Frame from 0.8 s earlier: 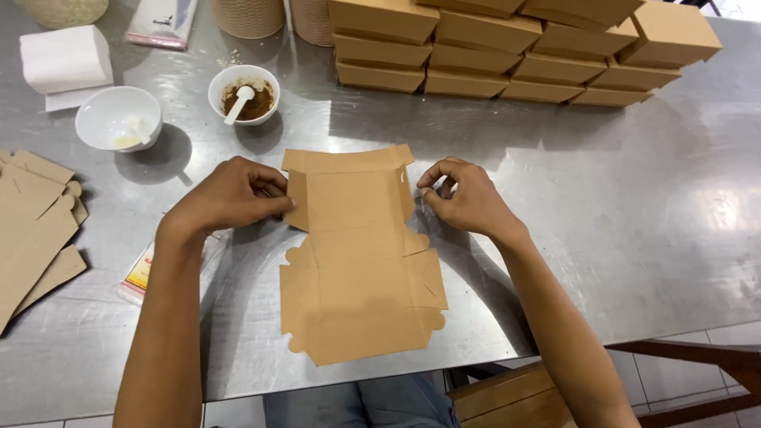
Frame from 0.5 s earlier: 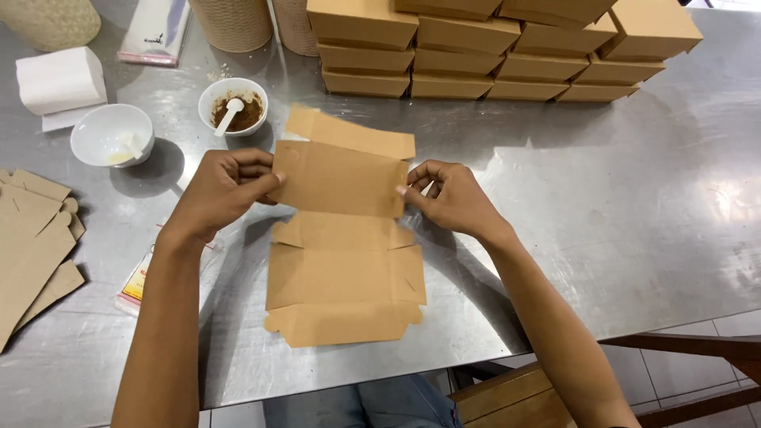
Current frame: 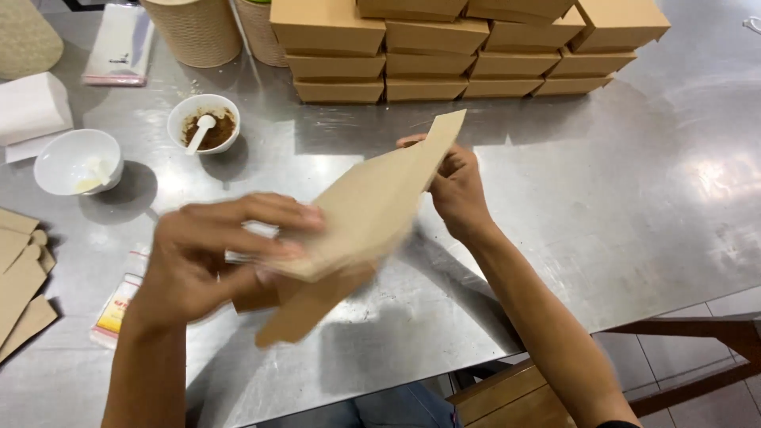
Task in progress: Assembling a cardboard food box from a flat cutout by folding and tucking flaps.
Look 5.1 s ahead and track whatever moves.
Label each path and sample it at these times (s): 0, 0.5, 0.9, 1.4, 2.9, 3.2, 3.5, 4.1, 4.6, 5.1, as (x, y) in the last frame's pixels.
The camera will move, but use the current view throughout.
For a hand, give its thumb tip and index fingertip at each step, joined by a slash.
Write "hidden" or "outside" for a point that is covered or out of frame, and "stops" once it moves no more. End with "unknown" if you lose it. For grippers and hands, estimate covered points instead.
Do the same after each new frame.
flat brown cardboard box cutout: (351, 232) (371, 215) (289, 206) (333, 235) (284, 253) stops
left hand: (280, 269)/(295, 249) (410, 332)/(423, 308) (377, 283)/(371, 279) (402, 289)/(405, 251) (376, 300)/(361, 206) stops
right hand: (406, 164)/(402, 148) (410, 169)/(402, 162) (403, 159)/(394, 159) (407, 169)/(396, 177) (384, 284)/(369, 185) (379, 282)/(370, 181) (373, 260)/(371, 179) (367, 212)/(369, 169) (370, 213)/(369, 170) (375, 245)/(367, 172)

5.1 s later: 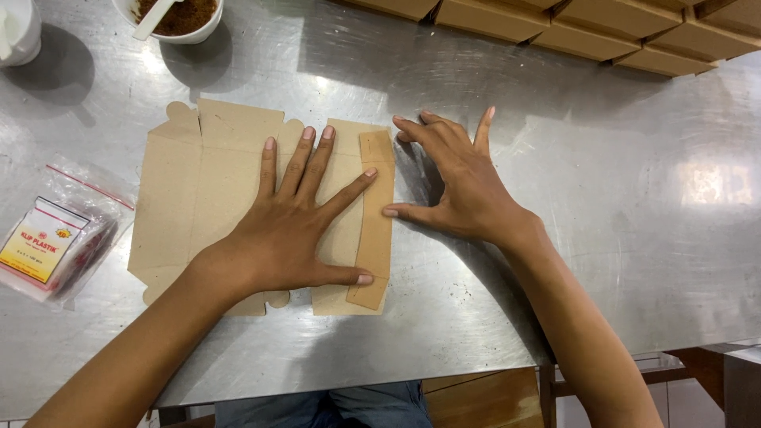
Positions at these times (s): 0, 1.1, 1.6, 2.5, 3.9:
right hand: (385, 218)/(396, 121) (377, 257)/(397, 121) (380, 196)/(399, 115) (379, 212)/(396, 123) (378, 217)/(397, 126)

